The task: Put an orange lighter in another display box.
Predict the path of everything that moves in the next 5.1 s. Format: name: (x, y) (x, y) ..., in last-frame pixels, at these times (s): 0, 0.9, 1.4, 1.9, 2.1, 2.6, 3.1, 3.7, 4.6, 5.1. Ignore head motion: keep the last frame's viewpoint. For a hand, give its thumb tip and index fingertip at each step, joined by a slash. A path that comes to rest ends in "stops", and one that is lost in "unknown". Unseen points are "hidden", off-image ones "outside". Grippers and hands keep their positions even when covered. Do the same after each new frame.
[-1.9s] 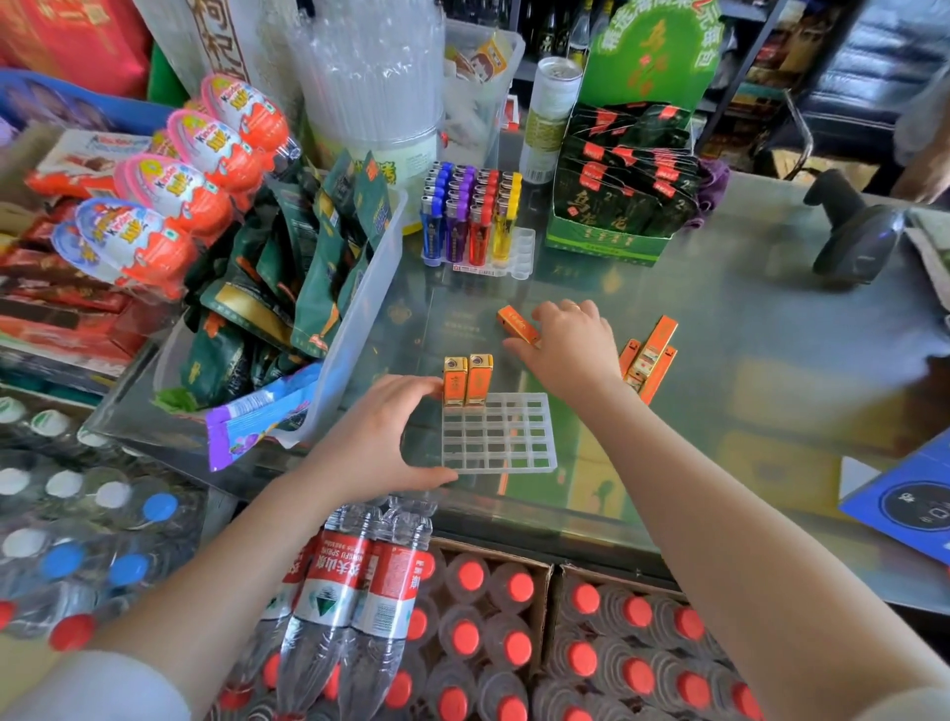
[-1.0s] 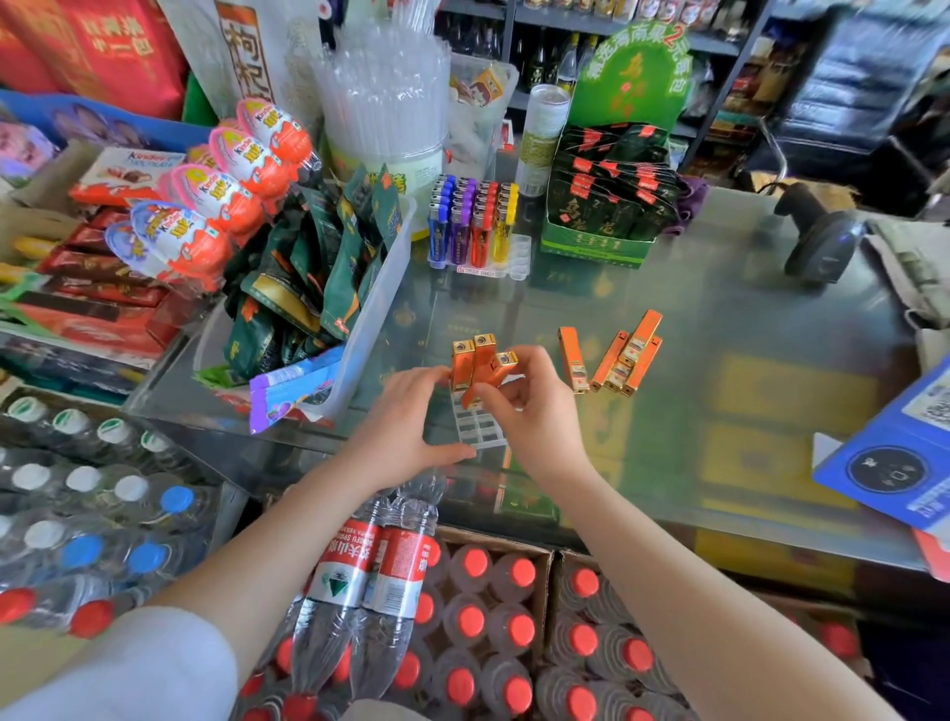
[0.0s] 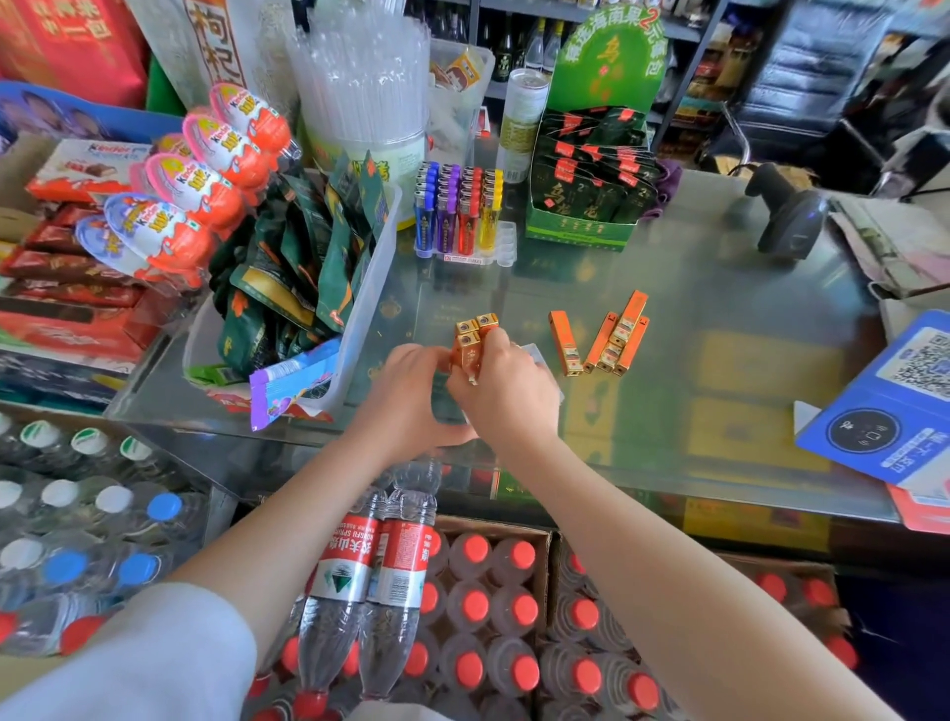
orange lighter: (469, 355) (487, 345) stops
orange lighter: (566, 342) (551, 332) (506, 354) (511, 353) (510, 353) (506, 342) stops
orange lighter: (601, 340) (601, 340) (601, 340) (601, 340) (601, 340) (601, 340) (558, 320) (528, 345) (478, 367) (474, 364)
left hand: (480, 424)/(459, 367) (476, 428)/(471, 351) (479, 431)/(467, 353) (479, 433)/(469, 353) (479, 434)/(469, 353) (484, 428)/(476, 350) (492, 424)/(483, 345) (479, 429)/(466, 351) stops
right hand: (458, 356)/(487, 355) (550, 340)/(554, 323) (499, 363)/(512, 346) (507, 352)/(529, 353) (497, 355)/(525, 362) (566, 344)/(572, 338) (581, 339)/(578, 327) (516, 369)/(525, 349) (478, 362)/(494, 357) (474, 351)/(493, 319)

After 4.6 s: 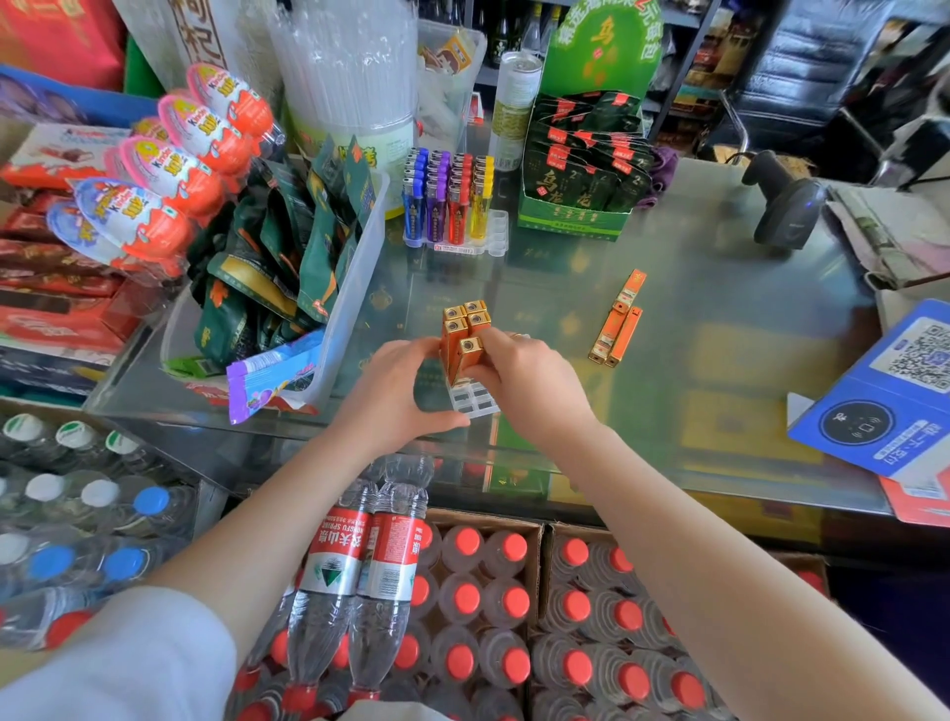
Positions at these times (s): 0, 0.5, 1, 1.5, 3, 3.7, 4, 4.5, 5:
orange lighter: (625, 334) (625, 334) (630, 328) (631, 338) (503, 356) stops
orange lighter: (607, 334) (607, 334) (607, 334) (607, 334) (607, 334) (586, 329) (587, 345) (533, 363) (511, 376)
clear plastic grid tray: (488, 385) (490, 383) (512, 376) (520, 382) (508, 390) stops
left hand: (472, 416)/(455, 347) (473, 415)/(455, 345) (478, 407)/(475, 336) (490, 417)/(482, 349) (484, 423)/(470, 339) (485, 420)/(477, 342) (484, 420)/(477, 342) (486, 423)/(474, 350) (493, 427)/(474, 352)
right hand: (466, 354)/(483, 348) (462, 343)/(481, 309) (619, 332)/(640, 321) (617, 351)/(627, 345) (483, 378)/(530, 364) (596, 345)/(603, 333) (570, 358)/(571, 348) (520, 377)/(524, 365) (485, 379)/(517, 382)

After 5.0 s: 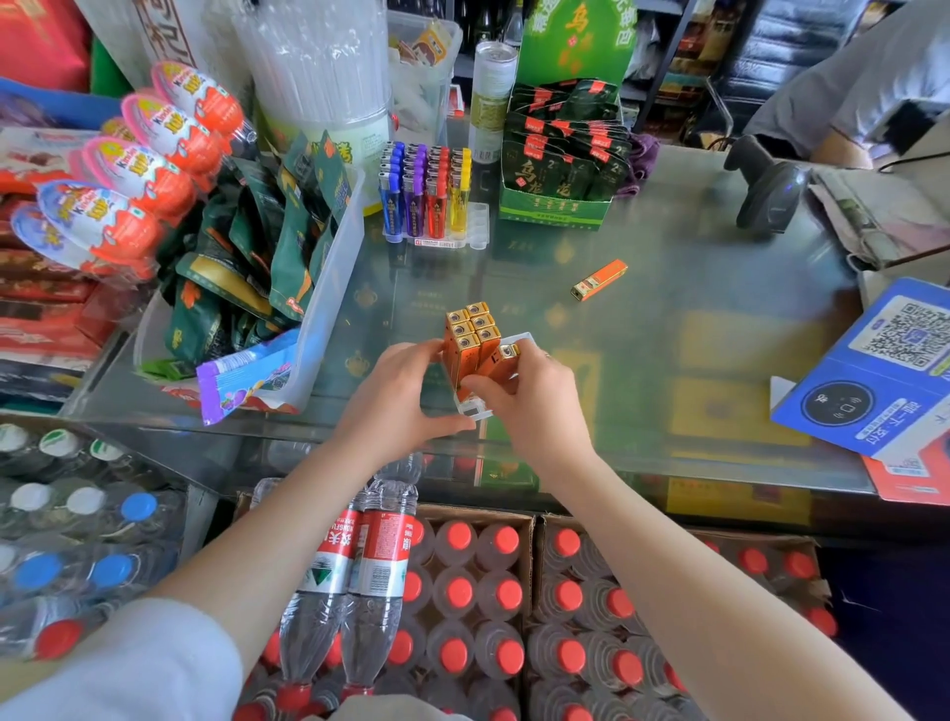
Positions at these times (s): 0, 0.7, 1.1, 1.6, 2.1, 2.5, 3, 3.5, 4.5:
orange lighter: (494, 369) (461, 368) stops
orange lighter: (600, 279) (600, 279) (591, 283) (563, 299) (544, 298) (551, 334) (511, 380) (496, 376) (467, 352)
clear plastic grid tray: (493, 379) (500, 368) (511, 365) (510, 365) (509, 366) (504, 381) (495, 392) (490, 394) (485, 365)
left hand: (476, 420)/(455, 346) (475, 411)/(459, 337) (474, 402)/(467, 327) (473, 401)/(468, 325) (476, 400)/(466, 326) (471, 421)/(457, 350) (464, 431)/(448, 357) (463, 431)/(447, 355) (458, 398)/(453, 329)
right hand: (465, 372)/(498, 374) (512, 363)/(523, 352) (616, 310)/(586, 275) (562, 339)/(555, 320) (546, 300)/(557, 304) (542, 349)/(542, 324) (497, 389)/(494, 382) (485, 386)/(498, 322) (496, 395)/(502, 329)

